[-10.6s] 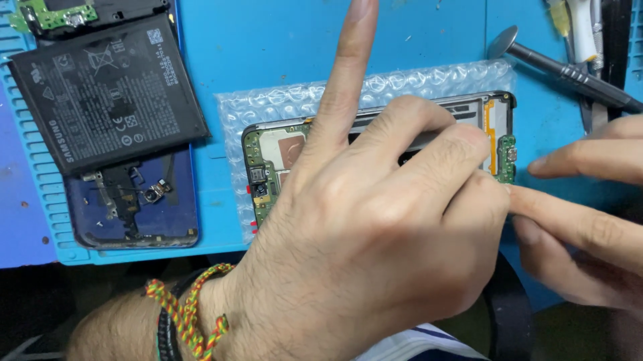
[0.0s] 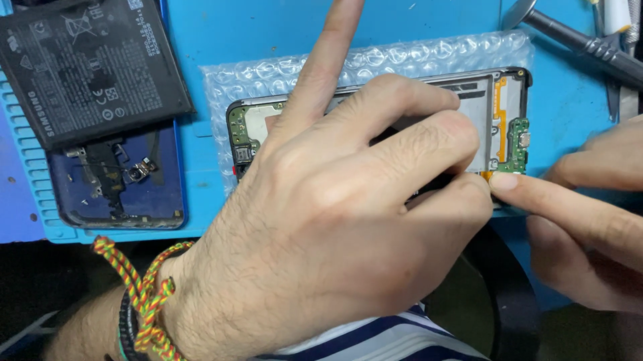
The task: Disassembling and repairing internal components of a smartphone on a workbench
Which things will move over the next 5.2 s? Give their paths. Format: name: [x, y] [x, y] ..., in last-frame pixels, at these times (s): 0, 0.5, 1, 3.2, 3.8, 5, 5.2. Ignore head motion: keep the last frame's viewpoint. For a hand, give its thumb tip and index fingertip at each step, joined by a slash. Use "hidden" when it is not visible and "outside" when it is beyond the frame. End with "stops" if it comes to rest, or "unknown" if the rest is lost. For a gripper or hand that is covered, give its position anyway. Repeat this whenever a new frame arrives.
black Samsung battery: [90, 62] [90, 62] [90, 62] [90, 62] [14, 75] [612, 54] outside
left hand: [494, 90]/[462, 147] [482, 108]/[452, 163] [480, 149]/[465, 190] [227, 253]/[243, 257] [221, 268]/[233, 270] [253, 246]/[268, 237] [254, 238]/[273, 230]
right hand: [543, 225]/[490, 172] [547, 225]/[492, 172] [547, 203]/[498, 168] [423, 92]/outside [140, 128]/outside unknown

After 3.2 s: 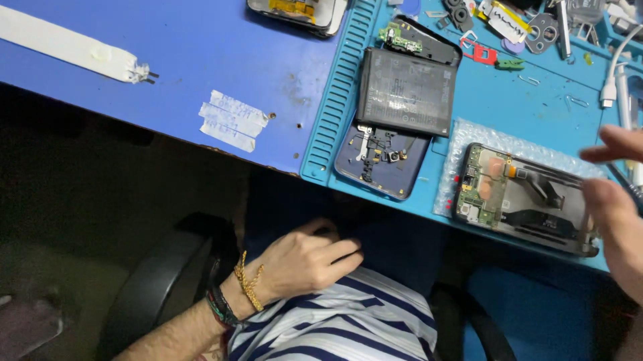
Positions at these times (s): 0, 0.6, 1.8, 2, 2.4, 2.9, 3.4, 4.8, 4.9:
black Samsung battery: [407, 92] [406, 95] [619, 201] outside [634, 174] outside [636, 200] [548, 302] [549, 341]
left hand: [343, 249]/[352, 257] [335, 261]/[343, 265] [323, 258]/[340, 254] [324, 251]/[346, 249] [409, 273]/[413, 278] [424, 284]/[431, 280] [492, 265]/[494, 258] [560, 286]/[561, 269] [554, 316]/[548, 298]
right hand: [592, 182]/[604, 129] [422, 142]/[425, 57] unknown

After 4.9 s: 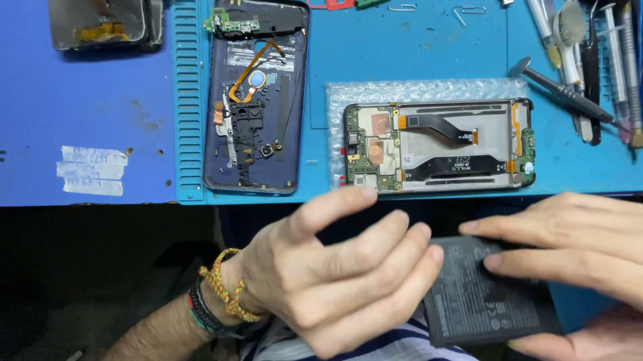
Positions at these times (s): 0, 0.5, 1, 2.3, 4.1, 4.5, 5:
black Samsung battery: [489, 291] [488, 307] [517, 182] [493, 161] [470, 154] [470, 154] hidden
left hand: [420, 284]/[434, 259] [432, 295]/[440, 281] [381, 216]/[406, 195] [383, 177]/[378, 117] [377, 136]/[381, 129] [368, 138]/[379, 129] [364, 125]/[365, 127]
right hand: [510, 351]/[484, 261] [512, 353]/[473, 279] [531, 238]/[520, 177] [507, 201]/[487, 133] unknown

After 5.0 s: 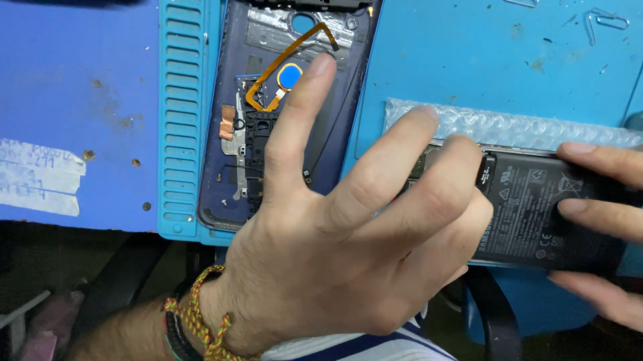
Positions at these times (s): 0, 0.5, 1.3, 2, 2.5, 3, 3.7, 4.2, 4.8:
blue fingerprint sensor with orange flex cable: [277, 68] [277, 68] [277, 68] [277, 68] [241, 72] [458, 131] [600, 200] [611, 239] [504, 234]
left hand: [461, 201]/[447, 189] [488, 216]/[453, 188] [435, 240]/[450, 207] outside outside outside/[350, 356] outside outside [502, 225]/[585, 187]

